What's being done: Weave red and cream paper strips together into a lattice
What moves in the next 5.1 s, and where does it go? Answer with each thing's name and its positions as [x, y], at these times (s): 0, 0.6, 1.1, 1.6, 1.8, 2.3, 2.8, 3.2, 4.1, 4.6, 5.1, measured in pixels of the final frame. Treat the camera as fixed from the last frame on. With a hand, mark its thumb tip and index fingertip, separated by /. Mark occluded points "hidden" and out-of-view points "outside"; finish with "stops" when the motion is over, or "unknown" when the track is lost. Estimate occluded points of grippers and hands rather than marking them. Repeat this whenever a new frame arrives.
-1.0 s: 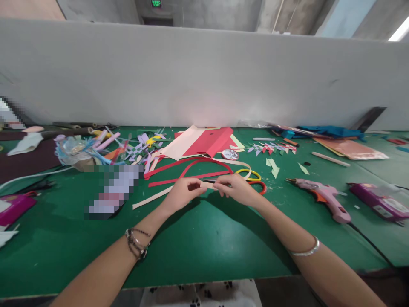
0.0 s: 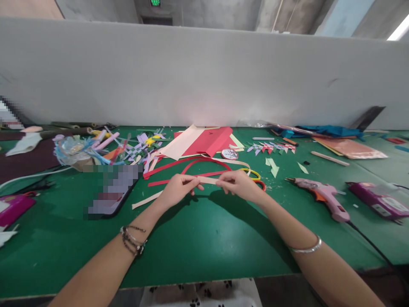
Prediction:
cream paper strip: [208, 180] [210, 169] [209, 169] [211, 192] [208, 191] [200, 205] [197, 212] [194, 212] [189, 220] [189, 218] [188, 221]
left hand: [201, 180]/[203, 190] [192, 170]/[194, 179] [190, 166]/[192, 170] [212, 189]/[206, 204] [203, 192]/[197, 206] [173, 211]/[165, 227] [198, 232]/[199, 203] [187, 222]/[193, 217] [175, 241]/[188, 232] [182, 279]/[188, 236] [181, 283]/[184, 239]
right hand: [215, 183]/[220, 191] [232, 168]/[233, 173] [233, 164]/[236, 169] [214, 187]/[218, 192] [217, 185]/[220, 191] [222, 193]/[224, 197] [207, 198]/[207, 203] [204, 198]/[206, 201] [205, 197]/[205, 199] [200, 201]/[194, 197] [203, 235]/[195, 204]

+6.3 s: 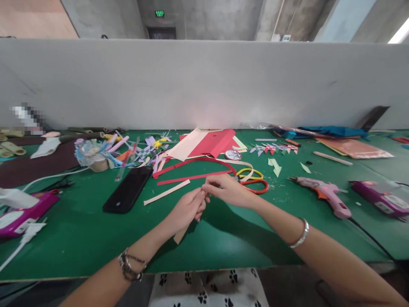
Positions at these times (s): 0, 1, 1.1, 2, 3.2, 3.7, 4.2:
cream paper strip: [192, 217] [204, 190] [202, 192] [194, 194] [195, 186] [194, 183] [205, 200]
left hand: [210, 188]/[208, 201] [195, 201]/[191, 214] [192, 202]/[187, 217] [188, 197]/[190, 206] [172, 187]/[174, 193] [165, 188]/[168, 195] [201, 199]/[200, 200]
right hand: [202, 186]/[208, 197] [215, 176]/[223, 188] [216, 179]/[226, 190] [197, 197]/[195, 190] [215, 187]/[218, 194] [219, 180]/[225, 186] [206, 199]/[214, 209]

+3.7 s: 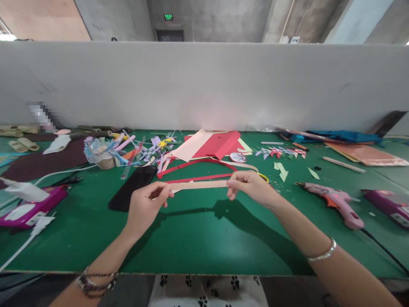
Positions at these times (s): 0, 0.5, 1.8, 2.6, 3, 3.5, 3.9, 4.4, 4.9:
cream paper strip: [199, 185] [209, 203] [204, 201] [190, 205] [196, 201] [187, 195] [181, 198] stops
cream paper strip: [243, 165] [243, 165] [243, 165] [243, 165] [243, 165] [244, 167] [237, 175] [219, 177] [216, 182]
left hand: [170, 188]/[172, 196] [205, 202]/[204, 202] [208, 202]/[201, 218] [173, 211]/[169, 216] [201, 230]/[202, 202] [190, 213]/[193, 193] [210, 165]/[212, 156] [227, 179]/[222, 189] [220, 179]/[220, 190]
right hand: [224, 182]/[230, 190] [210, 202]/[218, 212] [210, 188]/[214, 196] [209, 192]/[211, 197] [207, 192]/[209, 196] [251, 165]/[247, 169] [232, 167]/[225, 169] [221, 174]/[217, 171] [212, 183]/[215, 177]

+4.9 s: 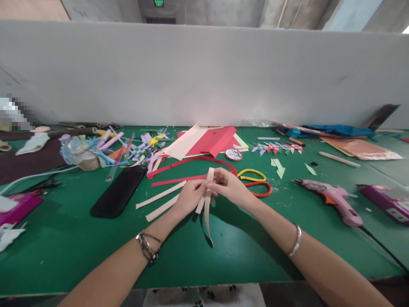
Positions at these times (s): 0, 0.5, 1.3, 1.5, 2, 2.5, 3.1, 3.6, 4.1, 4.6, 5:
cream paper strip: [209, 186] [214, 186] [224, 185] [225, 185] [225, 186] [221, 187] [218, 186] [220, 182] [218, 172] [211, 183] [211, 181]
left hand: [214, 180]/[215, 192] [211, 182]/[220, 188] [222, 193]/[223, 199] [225, 192]/[223, 198] [227, 198]/[224, 197] [221, 197]/[225, 200] [220, 199]/[223, 201] [219, 191]/[220, 196] [204, 179]/[205, 187] [210, 184]/[209, 189] [209, 182]/[210, 187]
right hand: [206, 184]/[209, 177] [214, 170]/[216, 176] [225, 162]/[226, 167] [225, 163]/[226, 168] [225, 162]/[226, 168] [224, 164]/[224, 169] [220, 167]/[226, 169] [224, 164]/[226, 165] [231, 163]/[232, 159] [211, 184]/[211, 190] [210, 184]/[211, 189]

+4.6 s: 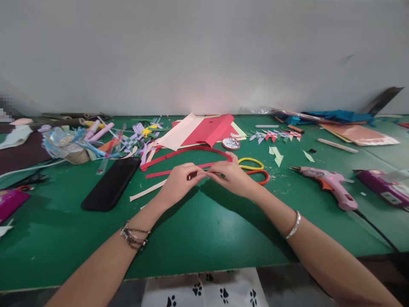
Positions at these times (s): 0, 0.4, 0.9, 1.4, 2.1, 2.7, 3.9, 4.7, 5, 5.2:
cream paper strip: [206, 172] [207, 170] [205, 169] [204, 166] [204, 166] [206, 163] [204, 151] [211, 173] stops
left hand: [206, 174]/[205, 179] [205, 172]/[206, 176] [203, 168]/[207, 171] [202, 167]/[203, 168] [199, 164]/[199, 164] [190, 157]/[192, 161] [180, 152]/[184, 157] [212, 177]/[212, 188] [211, 176]/[204, 189] [212, 178]/[205, 191]
right hand: [207, 174]/[207, 180] [206, 174]/[208, 179] [206, 173]/[206, 183] [209, 171]/[206, 180] [208, 173]/[206, 181] [212, 170]/[209, 174] [228, 148]/[229, 154] [213, 169]/[214, 178] [219, 159]/[222, 168] [220, 157]/[225, 167]

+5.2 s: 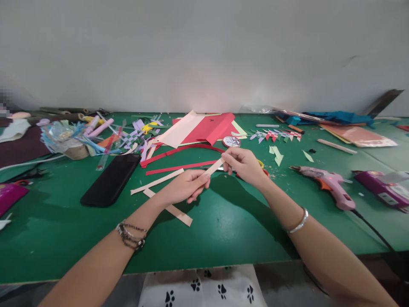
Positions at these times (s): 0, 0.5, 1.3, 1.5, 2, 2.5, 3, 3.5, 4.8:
cream paper strip: [213, 169] [210, 173] [210, 175] [208, 174] [209, 174] [211, 173] [213, 171] [185, 201] [174, 188]
cream paper strip: [157, 181] [157, 181] [157, 181] [157, 181] [157, 181] [157, 181] [157, 181] [160, 181] [143, 174]
left hand: [212, 175]/[206, 189] [217, 180]/[199, 195] [209, 176]/[220, 188] [203, 172]/[212, 183] [210, 178]/[213, 187] [210, 177]/[212, 189] [207, 176]/[206, 191] [172, 192]/[173, 194] [189, 157]/[190, 142]
right hand: [221, 155]/[225, 165] [223, 154]/[233, 168] [227, 151]/[234, 164] [228, 150]/[235, 163] [227, 152]/[234, 164] [229, 151]/[235, 164] [230, 150]/[235, 161] [207, 177]/[213, 187] [227, 140]/[224, 145]

